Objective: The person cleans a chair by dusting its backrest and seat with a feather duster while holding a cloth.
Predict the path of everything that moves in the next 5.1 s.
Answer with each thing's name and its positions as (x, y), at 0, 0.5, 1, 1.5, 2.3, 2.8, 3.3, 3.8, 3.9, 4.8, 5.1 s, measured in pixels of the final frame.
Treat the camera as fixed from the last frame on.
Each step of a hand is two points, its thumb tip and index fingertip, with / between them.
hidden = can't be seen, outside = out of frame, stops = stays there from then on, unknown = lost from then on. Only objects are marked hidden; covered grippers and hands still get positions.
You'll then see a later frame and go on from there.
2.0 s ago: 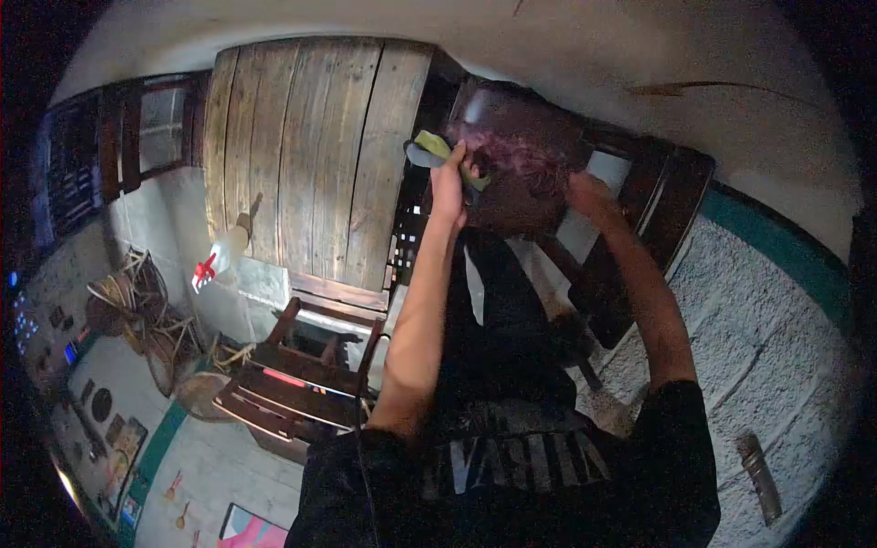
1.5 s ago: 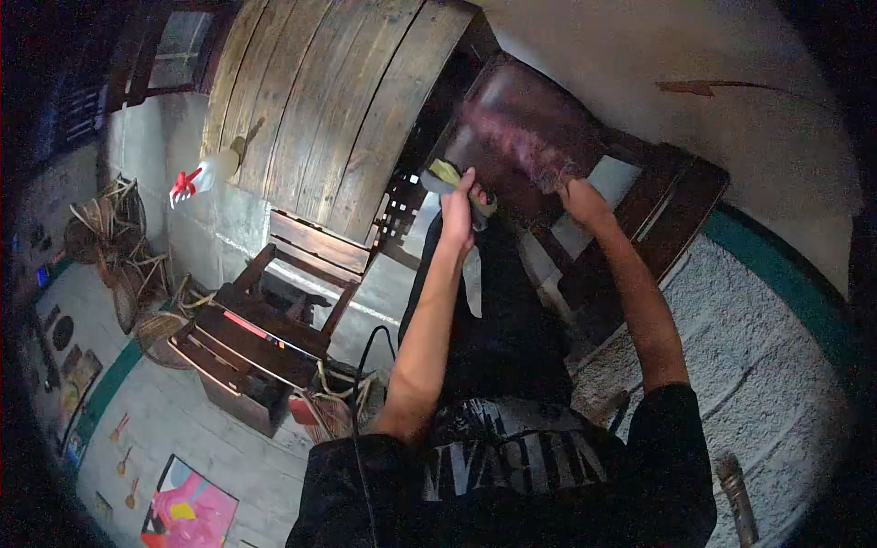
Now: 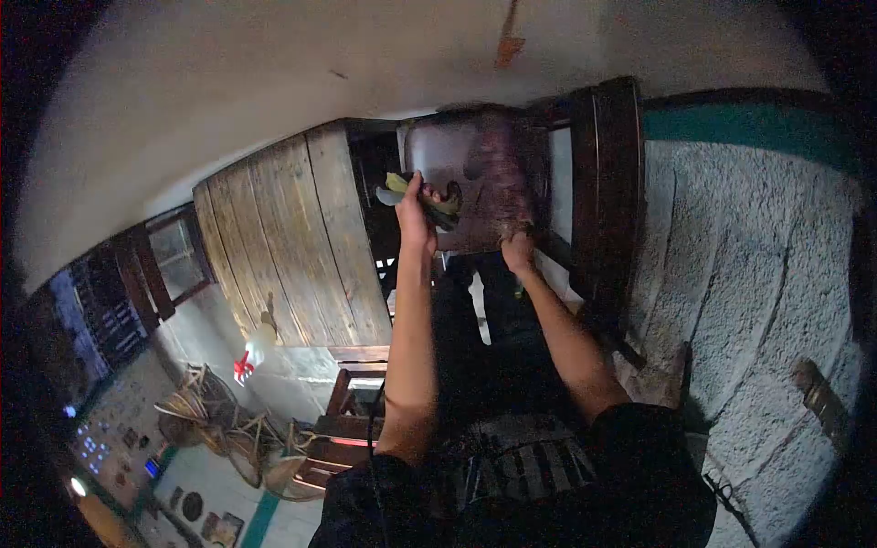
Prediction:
purple feather duster: (506, 178) (478, 181) (488, 193) (468, 203) (498, 255) (472, 286) (494, 307) (516, 271) (528, 267) (517, 207) (529, 238)
yellow-green and grey cloth: (422, 199) (420, 158) (430, 145) (410, 205) (463, 275) (457, 310) (436, 315) (452, 287) (461, 275) (511, 160) (491, 200)
left hand: (416, 172)/(421, 183) (420, 133)/(425, 143) (430, 118)/(432, 130) (404, 178)/(407, 186) (461, 252)/(462, 262) (457, 289)/(459, 297) (442, 298)/(442, 306) (457, 270)/(455, 276) (467, 258)/(466, 267) (526, 152)/(524, 158) (504, 191)/(503, 203)
right hand: (507, 228)/(511, 234) (467, 229)/(472, 227) (491, 244)/(495, 244) (474, 247)/(482, 241) (500, 311)/(506, 307) (502, 337)/(507, 331) (505, 356)/(512, 349) (515, 332)/(521, 327) (521, 321)/(526, 316) (503, 259)/(519, 251) (515, 295)/(518, 295)

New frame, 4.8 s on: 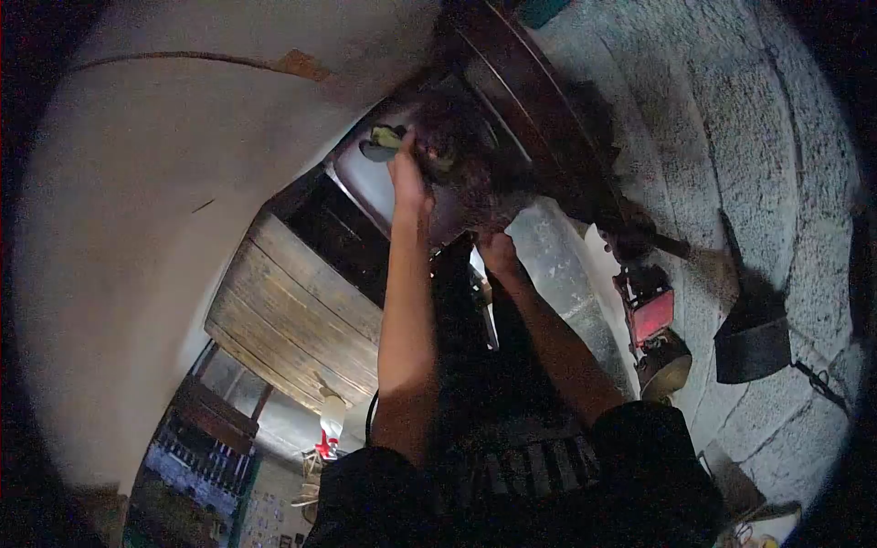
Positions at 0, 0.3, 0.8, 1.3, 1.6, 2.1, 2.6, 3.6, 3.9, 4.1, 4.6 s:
purple feather duster: (463, 171) (498, 191) (510, 215) (509, 242) (501, 257) (438, 243) (397, 194) (443, 149) (436, 156) (397, 197) (455, 171)
yellow-green and grey cloth: (404, 147) (418, 193) (430, 247) (490, 295) (472, 305) (405, 306) (321, 262) (332, 205) (351, 220) (348, 232) (367, 247)
left hand: (413, 128)/(416, 135) (425, 175)/(432, 187) (441, 228)/(445, 235) (486, 274)/(492, 282) (468, 288)/(475, 294) (400, 291)/(410, 298) (318, 243)/(329, 249) (315, 188)/(326, 192) (332, 204)/(342, 210) (338, 215)/(346, 220) (358, 229)/(366, 236)
right hand: (481, 230)/(493, 211) (517, 254)/(521, 251) (542, 270)/(546, 264) (555, 288)/(560, 281) (547, 291)/(551, 284) (494, 283)/(494, 267) (426, 246)/(440, 240) (450, 211)/(457, 205) (451, 217)/(458, 213) (443, 239)/(450, 231) (479, 227)/(485, 222)

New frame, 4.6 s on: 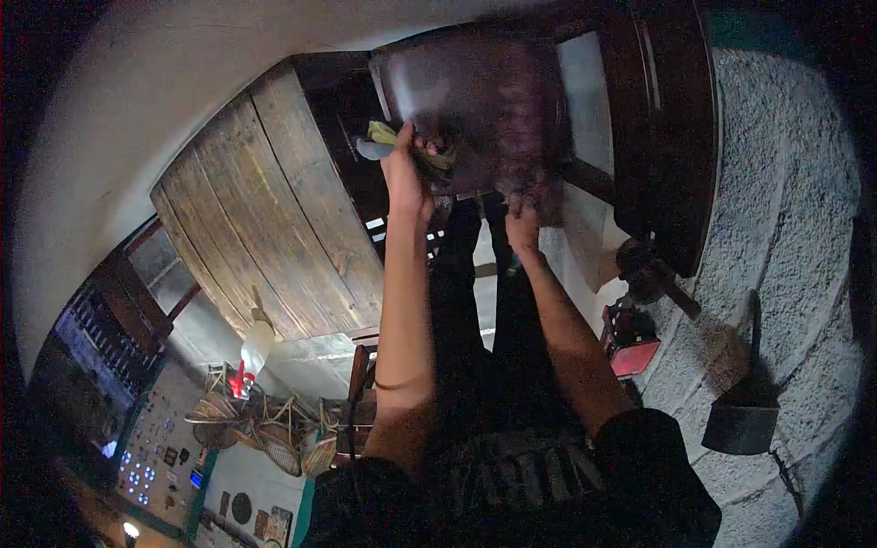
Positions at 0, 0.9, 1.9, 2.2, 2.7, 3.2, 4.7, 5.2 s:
purple feather duster: (519, 126) (448, 103) (465, 114) (467, 87) (480, 161) (465, 193) (512, 128) (444, 112)
yellow-green and grey cloth: (408, 149) (405, 204) (397, 231) (395, 202) (429, 222) (438, 226) (465, 120) (392, 109)
left hand: (409, 122)/(415, 135) (405, 185)/(409, 193) (396, 215)/(399, 218) (388, 185)/(396, 190) (420, 208)/(427, 205) (430, 212)/(434, 216) (465, 106)/(469, 111) (387, 90)/(394, 94)
right hand: (518, 195)/(522, 194) (504, 151)/(506, 142) (550, 119)/(553, 109) (529, 115)/(529, 106) (527, 226)/(532, 215) (505, 264)/(508, 253) (486, 191)/(488, 186) (458, 175)/(458, 175)

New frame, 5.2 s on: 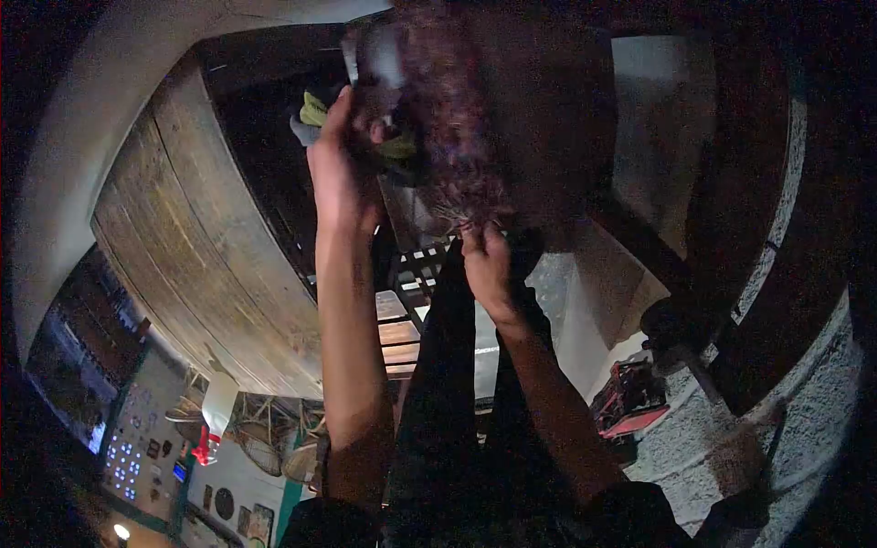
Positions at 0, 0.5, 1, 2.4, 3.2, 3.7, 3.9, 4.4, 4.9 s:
purple feather duster: (449, 123) (419, 127) (579, 165) (428, 160) (515, 133) (503, 125) (443, 130) (447, 120) (521, 115)
yellow-green and grey cloth: (356, 133) (327, 122) (463, 172) (383, 256) (440, 109) (406, 139) (374, 164) (375, 205) (388, 151)
left hand: (347, 94)/(361, 102) (334, 80)/(344, 98) (466, 136)/(469, 142) (366, 234)/(374, 222) (447, 67)/(453, 78) (377, 94)/(383, 92) (360, 129)/(375, 123) (370, 173)/(376, 187) (370, 120)/(384, 118)
right hand: (464, 224)/(463, 221) (473, 223)/(479, 235) (542, 259)/(530, 258) (491, 250)/(501, 267) (515, 226)/(511, 247) (490, 237)/(488, 246) (494, 248)/(496, 244) (490, 197)/(503, 220) (534, 201)/(536, 238)

